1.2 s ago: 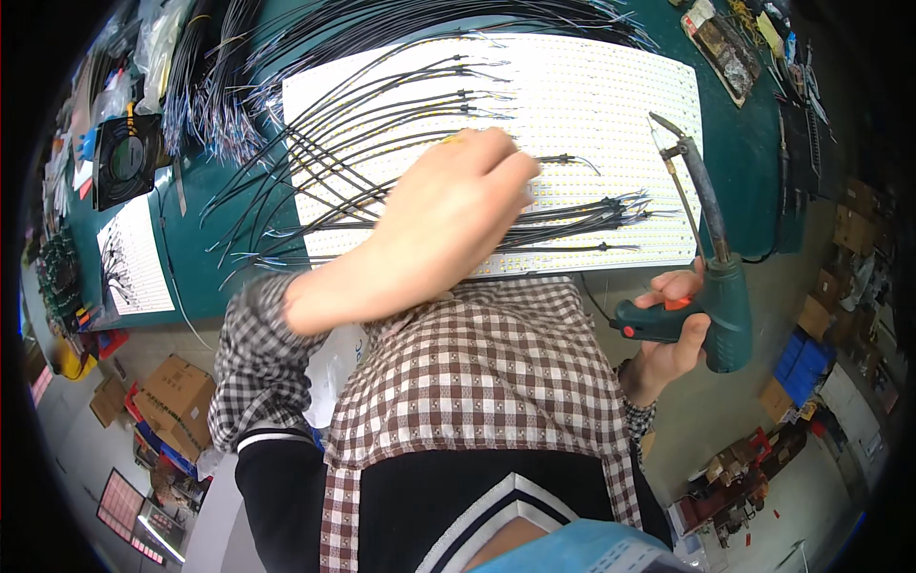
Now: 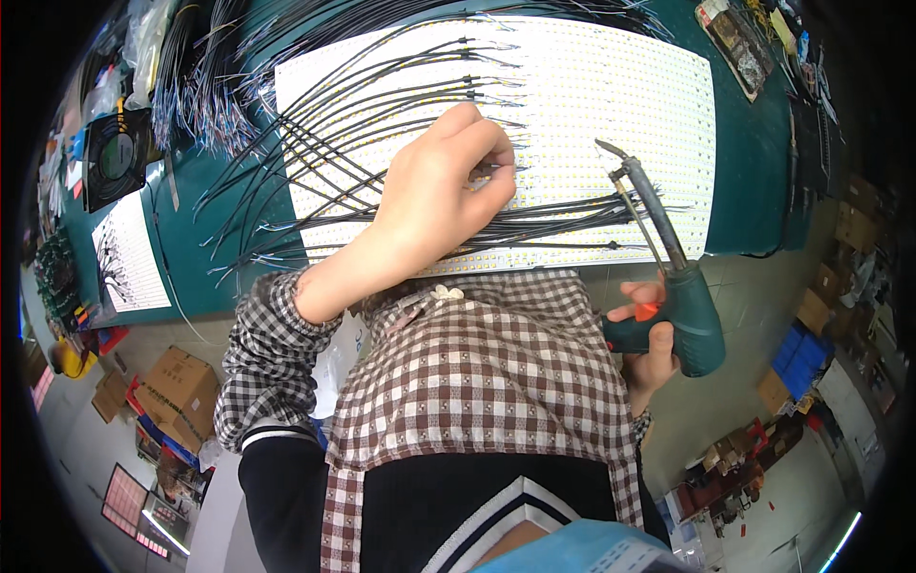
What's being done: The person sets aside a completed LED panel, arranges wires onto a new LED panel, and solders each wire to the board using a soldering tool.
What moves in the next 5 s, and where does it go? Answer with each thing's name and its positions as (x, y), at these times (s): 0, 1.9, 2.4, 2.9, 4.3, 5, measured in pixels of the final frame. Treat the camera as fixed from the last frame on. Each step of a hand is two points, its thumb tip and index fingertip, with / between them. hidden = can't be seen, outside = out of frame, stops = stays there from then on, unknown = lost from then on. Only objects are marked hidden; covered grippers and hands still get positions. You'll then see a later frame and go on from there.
green soldering gun: (683, 281) (632, 282) (629, 281) (642, 285) (645, 279) (645, 277)
right hand: (664, 327)/(653, 276) (589, 325)/(612, 286) (587, 326)/(614, 284) (616, 325)/(611, 303) (610, 323)/(618, 278) (618, 318)/(606, 296)

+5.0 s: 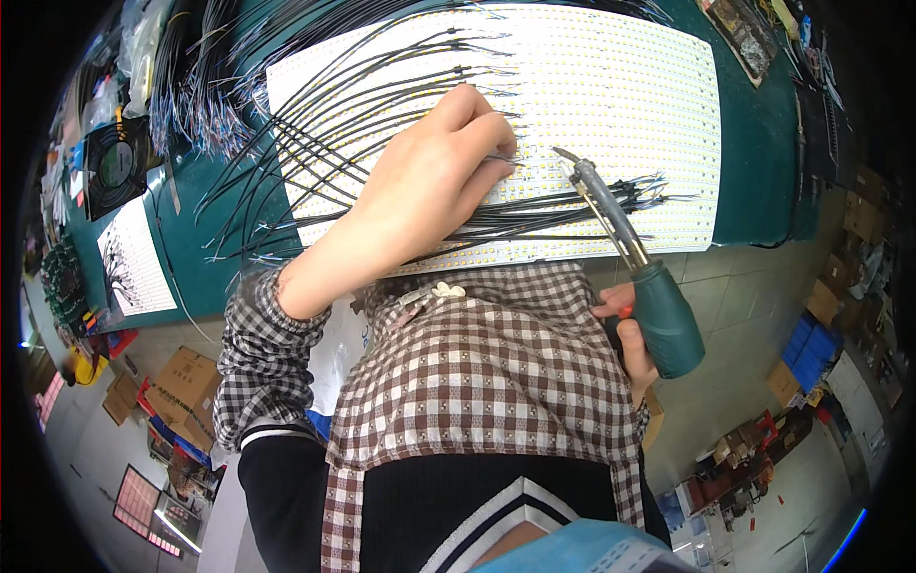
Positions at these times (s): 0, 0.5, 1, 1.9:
right hand: (623, 319)/(611, 295) (631, 325)/(627, 285) (628, 324)/(629, 280) (601, 320)/(616, 284)

